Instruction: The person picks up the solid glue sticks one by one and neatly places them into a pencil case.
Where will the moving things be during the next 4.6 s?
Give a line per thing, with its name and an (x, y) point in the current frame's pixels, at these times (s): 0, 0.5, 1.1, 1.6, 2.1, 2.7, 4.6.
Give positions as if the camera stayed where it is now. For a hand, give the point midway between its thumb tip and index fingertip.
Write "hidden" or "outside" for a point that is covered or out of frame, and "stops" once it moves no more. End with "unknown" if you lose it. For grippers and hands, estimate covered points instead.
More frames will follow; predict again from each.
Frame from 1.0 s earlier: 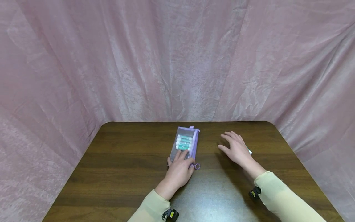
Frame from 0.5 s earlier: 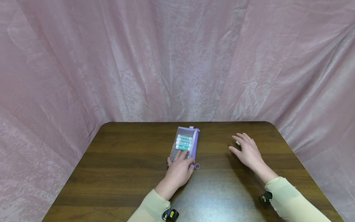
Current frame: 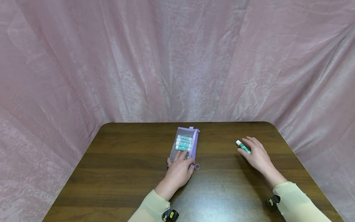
right hand: (238, 144) (241, 148) (242, 149) (243, 152) (244, 152) (244, 154) unknown

